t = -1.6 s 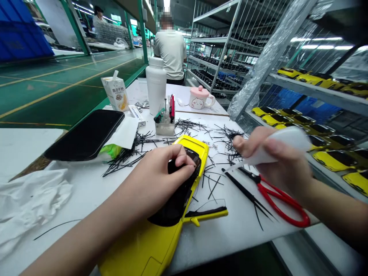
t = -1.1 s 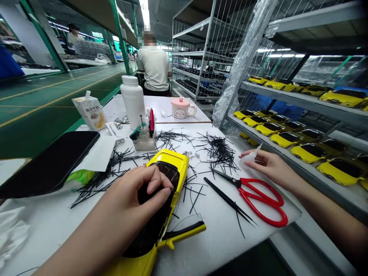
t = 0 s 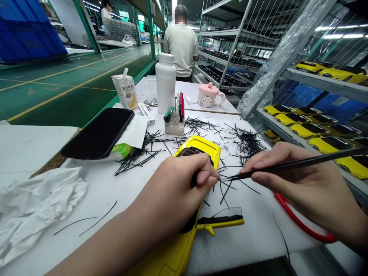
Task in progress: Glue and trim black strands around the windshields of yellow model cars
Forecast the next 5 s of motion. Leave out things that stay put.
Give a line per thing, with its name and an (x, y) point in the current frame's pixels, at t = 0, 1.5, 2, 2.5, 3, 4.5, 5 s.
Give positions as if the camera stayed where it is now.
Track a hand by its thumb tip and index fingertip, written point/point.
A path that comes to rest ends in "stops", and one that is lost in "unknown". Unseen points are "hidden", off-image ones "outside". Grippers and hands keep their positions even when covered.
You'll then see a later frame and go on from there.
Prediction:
yellow model car: (181, 207) (176, 210) (177, 211) (177, 210) (178, 209) (175, 211) (172, 212)
black tweezers: (299, 163) (247, 183) (246, 175) (242, 174) (242, 170) (247, 186) (247, 186)
thin black strand: hidden hidden hidden hidden hidden (221, 97) (240, 165)
left hand: (215, 179)/(194, 187) (192, 160)/(182, 164) (192, 160)/(181, 164) (192, 164)/(186, 166) (195, 167)/(191, 168) (197, 178)/(197, 176) (196, 172)/(195, 171)
right hand: (243, 177)/(255, 175) (217, 198)/(221, 200) (217, 193)/(218, 190) (214, 193)/(218, 192) (210, 191)/(215, 194) (224, 79)/(232, 91) (237, 158)/(244, 167)

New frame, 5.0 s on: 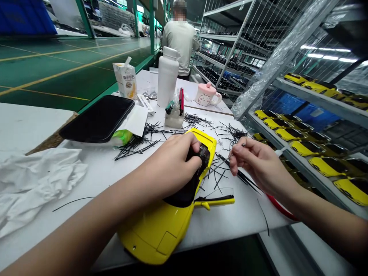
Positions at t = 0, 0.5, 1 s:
yellow model car: (173, 192) (173, 191) (170, 171)
thin black strand: (235, 152) (226, 158) (217, 98)
left hand: (195, 158)/(195, 156) (196, 165)/(195, 157) (210, 207)/(204, 175)
right hand: (232, 145)/(237, 155) (224, 150)/(229, 159) (223, 84)/(232, 98)

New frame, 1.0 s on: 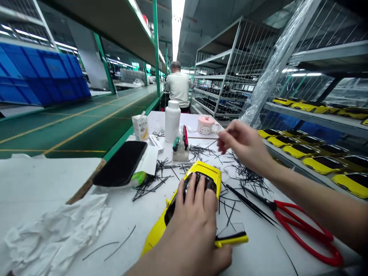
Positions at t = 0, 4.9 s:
right hand: (217, 133)/(226, 140) (292, 91)/(293, 94)

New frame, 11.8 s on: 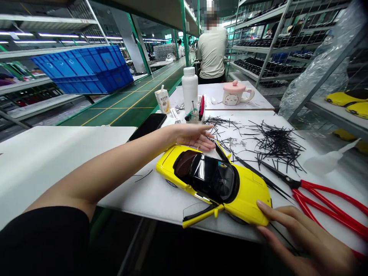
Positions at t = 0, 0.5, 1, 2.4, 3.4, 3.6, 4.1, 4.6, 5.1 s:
black tweezers: (262, 177) (262, 177) (265, 178) (247, 146) (256, 182) (256, 182) (256, 182) hidden hidden
thin black strand: hidden hidden hidden hidden hidden (245, 139) (209, 157) (206, 162) (206, 165)
left hand: (218, 124)/(214, 139) (188, 184)/(179, 149) (193, 183)/(183, 148) (183, 181)/(196, 183) (202, 171)/(205, 163) (205, 167)/(203, 160) (209, 173)/(202, 161) stops
right hand: (263, 228)/(257, 206) (276, 189)/(265, 169) (245, 183)/(240, 178) (220, 168)/(228, 166) (243, 142)/(250, 143) (241, 142)/(249, 143) (207, 154)/(217, 166) (202, 160)/(212, 171) (204, 161)/(210, 172)

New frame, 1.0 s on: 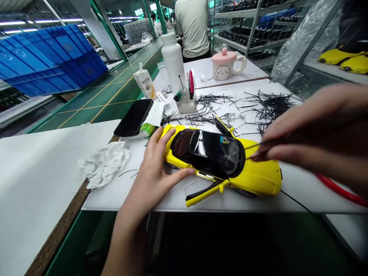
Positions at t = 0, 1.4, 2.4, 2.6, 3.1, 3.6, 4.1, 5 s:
black tweezers: (282, 143) (257, 105) (270, 149) (270, 149) (270, 149) hidden hidden hidden
thin black strand: hidden hidden hidden (242, 113) (209, 131) (206, 138) (205, 142) hidden
left hand: (194, 168)/(176, 131) (182, 167)/(197, 166) (202, 150)/(204, 140) (205, 145)/(201, 137) (212, 151)/(201, 138) (210, 151)/(202, 138) (210, 151)/(202, 139) (182, 164)/(188, 163)
right hand: (260, 153)/(249, 150) (226, 139)/(234, 137) (240, 116)/(248, 116) (238, 117)/(246, 116) (206, 126)/(220, 141) (200, 135)/(214, 148) (203, 138)/(212, 149) (226, 160)/(232, 170)

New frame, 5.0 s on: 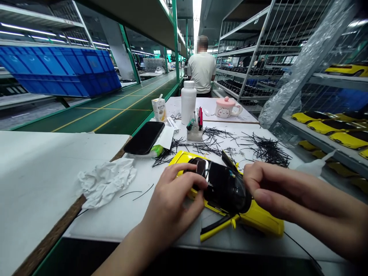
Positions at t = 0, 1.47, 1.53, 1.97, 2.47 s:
yellow model car: (224, 192) (218, 187) (218, 187) (219, 185) (217, 186)
left hand: (200, 191)/(209, 191) (202, 194)/(204, 184) (203, 193)/(205, 184) (205, 192)/(205, 177) (198, 190)/(206, 186)
right hand: (249, 193)/(250, 203) (238, 214)/(222, 213) (241, 219)/(223, 217) (250, 207)/(231, 215) unknown

